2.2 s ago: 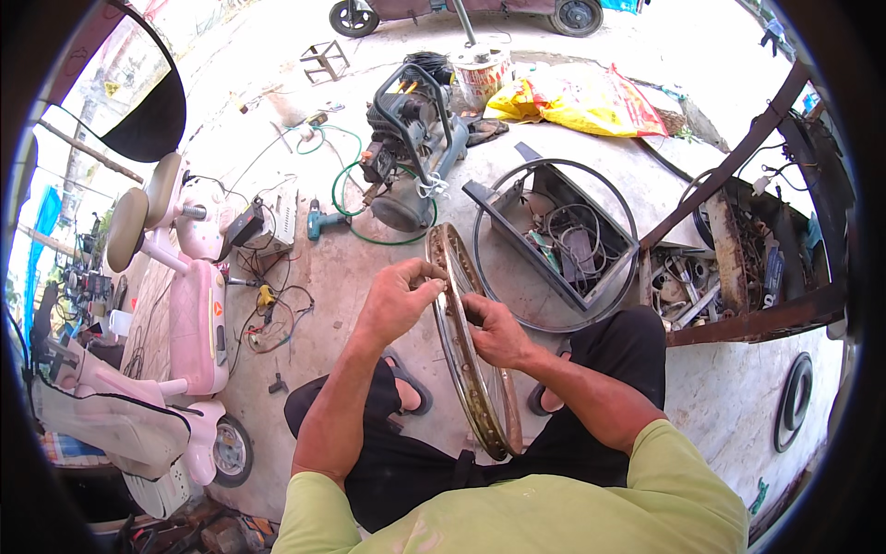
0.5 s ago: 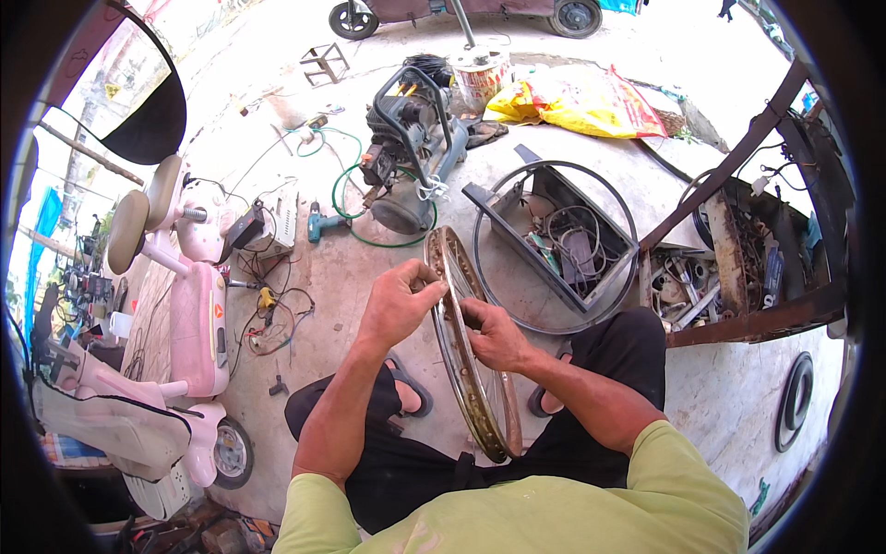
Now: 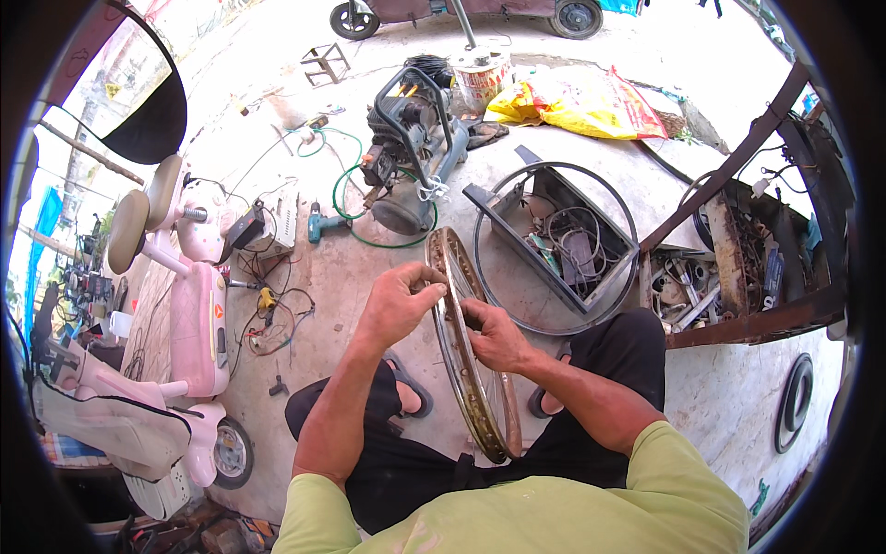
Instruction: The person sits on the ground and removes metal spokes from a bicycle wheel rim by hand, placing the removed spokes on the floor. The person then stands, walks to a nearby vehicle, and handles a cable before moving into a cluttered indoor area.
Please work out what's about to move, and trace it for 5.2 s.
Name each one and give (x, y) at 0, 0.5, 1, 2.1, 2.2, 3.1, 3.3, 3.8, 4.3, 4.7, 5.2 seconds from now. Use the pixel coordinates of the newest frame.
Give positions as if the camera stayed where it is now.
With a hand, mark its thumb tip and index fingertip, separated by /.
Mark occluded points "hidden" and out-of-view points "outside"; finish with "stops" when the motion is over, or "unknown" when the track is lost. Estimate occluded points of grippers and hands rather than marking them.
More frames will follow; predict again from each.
rusty spoked metal wheel rim: (473, 345) (482, 344) (486, 344) (483, 345) (483, 346) (483, 340) (484, 341) (494, 348) stops
left hand: (442, 287)/(435, 288) (438, 288)/(431, 286) (435, 287)/(432, 285) (392, 255)/(396, 263) (401, 262)/(406, 270) (439, 291)/(432, 290) (433, 294)/(427, 293) (447, 307)/(445, 302) (446, 305)/(444, 300) (445, 302)/(443, 298) (443, 309)/(439, 305)
right hand: (453, 328)/(446, 317) (448, 329)/(441, 311) (445, 326)/(442, 315) (446, 328)/(446, 318) (446, 330)/(444, 320) (458, 362)/(450, 343) (462, 340)/(451, 319) (452, 316)/(450, 291) (453, 315)/(452, 295) stops

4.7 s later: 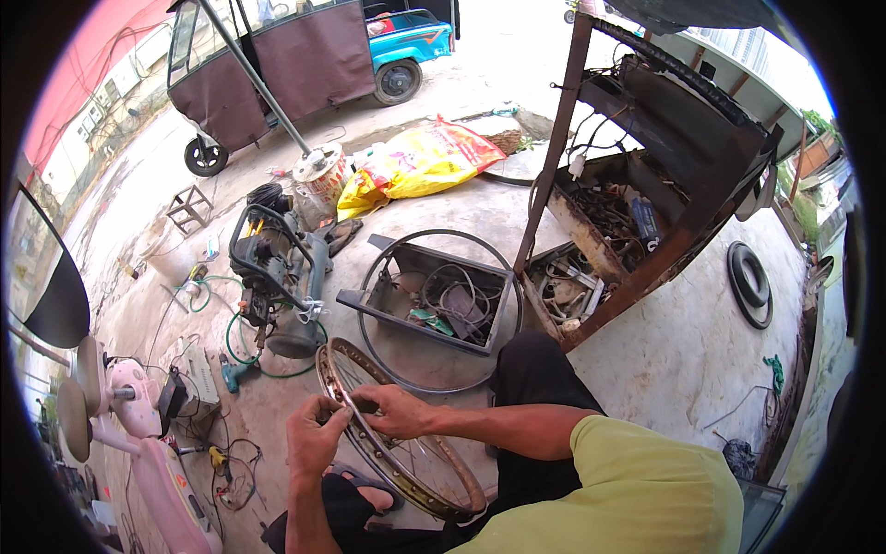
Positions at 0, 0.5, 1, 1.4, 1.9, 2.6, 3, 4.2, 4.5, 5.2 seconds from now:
rusty spoked metal wheel rim: (400, 431) (399, 431) (399, 430) (398, 431) (387, 434) (382, 437) stops
left hand: (343, 411)/(340, 408) (344, 417)/(340, 414) (346, 415)/(343, 411) (348, 412)/(343, 413) (281, 390)/(293, 394) (340, 397)/(337, 395) stops

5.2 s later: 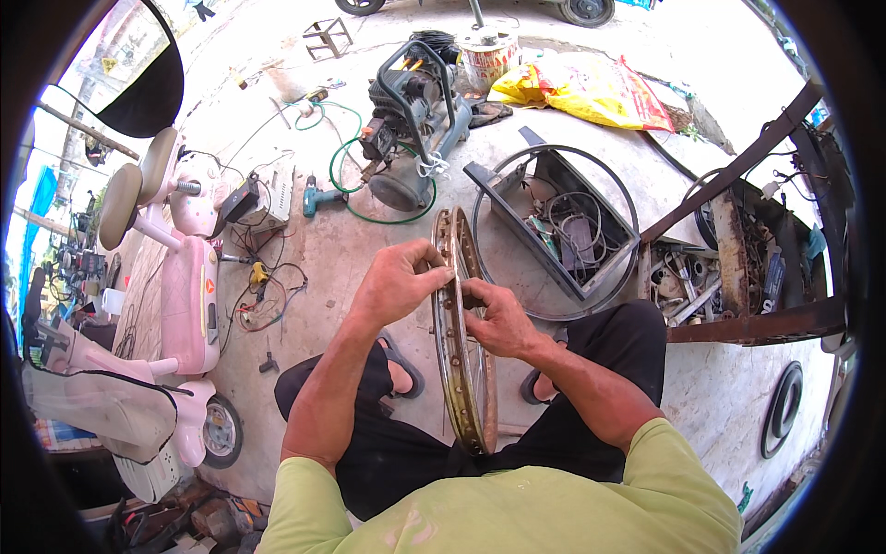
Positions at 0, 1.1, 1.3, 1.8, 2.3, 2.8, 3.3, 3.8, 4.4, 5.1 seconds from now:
rusty spoked metal wheel rim: (464, 331) (463, 333) (463, 333) (463, 333) (464, 333) (463, 332) (462, 331) (467, 339) (463, 330) (461, 312)
left hand: (444, 272)/(438, 267) (443, 274)/(438, 268) (447, 275)/(439, 270) (443, 275)/(438, 272) (446, 272)/(436, 271) (432, 255)/(429, 255) (415, 237)/(424, 245) (444, 260)/(443, 255) (451, 272)/(449, 267) (450, 283)/(444, 278)
right hand: (456, 312)/(449, 296) (456, 314)/(448, 297) (457, 314)/(450, 297) (456, 314)/(449, 298) (456, 313)/(450, 298) (454, 313)/(448, 298) (456, 313)/(448, 298) (462, 283)/(455, 271) (449, 290)/(447, 279) (447, 299)/(444, 285)

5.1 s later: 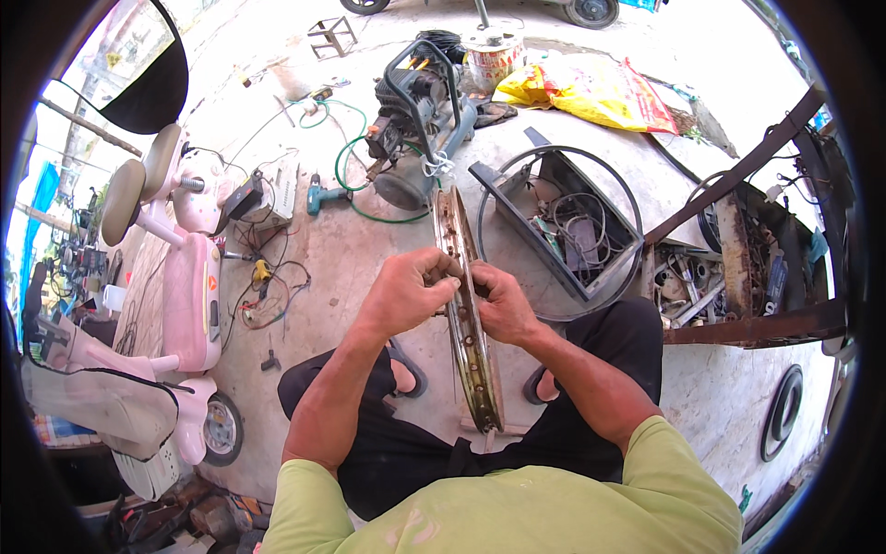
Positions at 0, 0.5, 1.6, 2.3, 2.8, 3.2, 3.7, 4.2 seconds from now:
left hand: (458, 281)/(452, 277) (461, 284)/(457, 278) (463, 288)/(459, 281) (461, 287)/(461, 280) (462, 288)/(458, 280) (463, 287)/(458, 280) (452, 271)/(454, 268) (437, 245)/(440, 250)

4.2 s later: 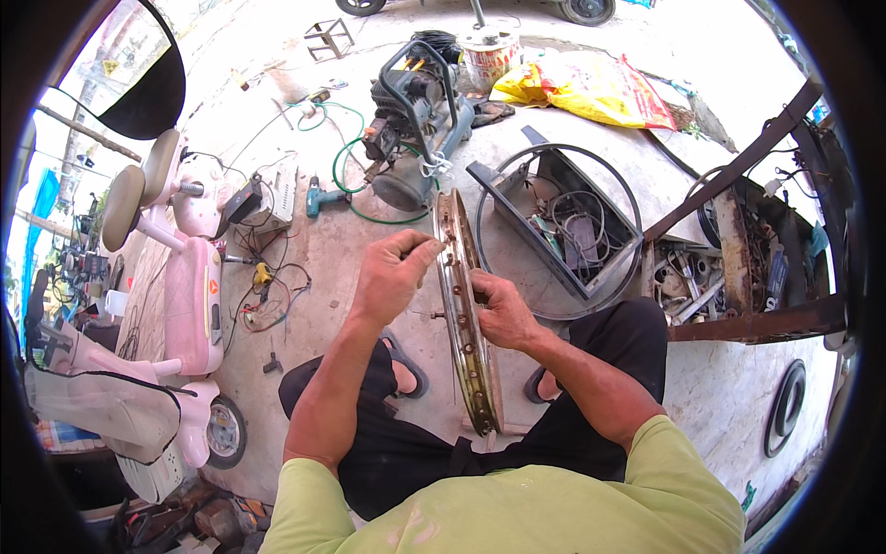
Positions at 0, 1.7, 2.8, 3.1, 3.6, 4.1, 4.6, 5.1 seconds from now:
left hand: (433, 247)/(437, 251) (446, 267)/(441, 262) stops

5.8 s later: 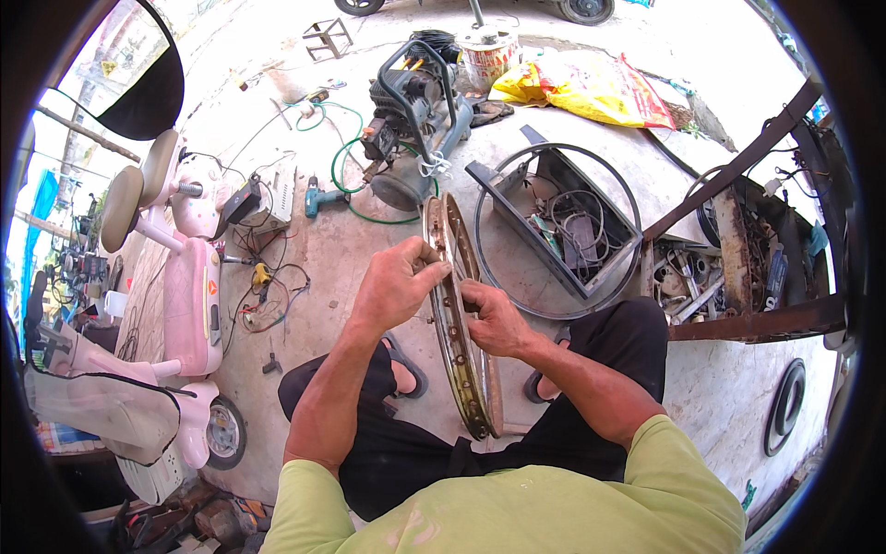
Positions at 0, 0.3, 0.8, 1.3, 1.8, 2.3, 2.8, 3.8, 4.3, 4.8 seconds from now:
left hand: (444, 267)/(433, 264) (443, 269)/(438, 263) (444, 269)/(433, 266) (445, 268)/(440, 264) (444, 269)/(436, 268) (443, 265)/(434, 266) (404, 231)/(413, 241) (433, 249)/(433, 242) (436, 251)/(431, 250) (442, 260)/(434, 255)
right hand: (451, 313)/(445, 303) (452, 313)/(445, 303) (452, 313)/(447, 305) (453, 314)/(447, 304) (452, 315)/(446, 305) (453, 314)/(446, 305) (452, 316)/(445, 306) (452, 317)/(445, 310) (453, 322)/(446, 314) (464, 290)/(459, 269)

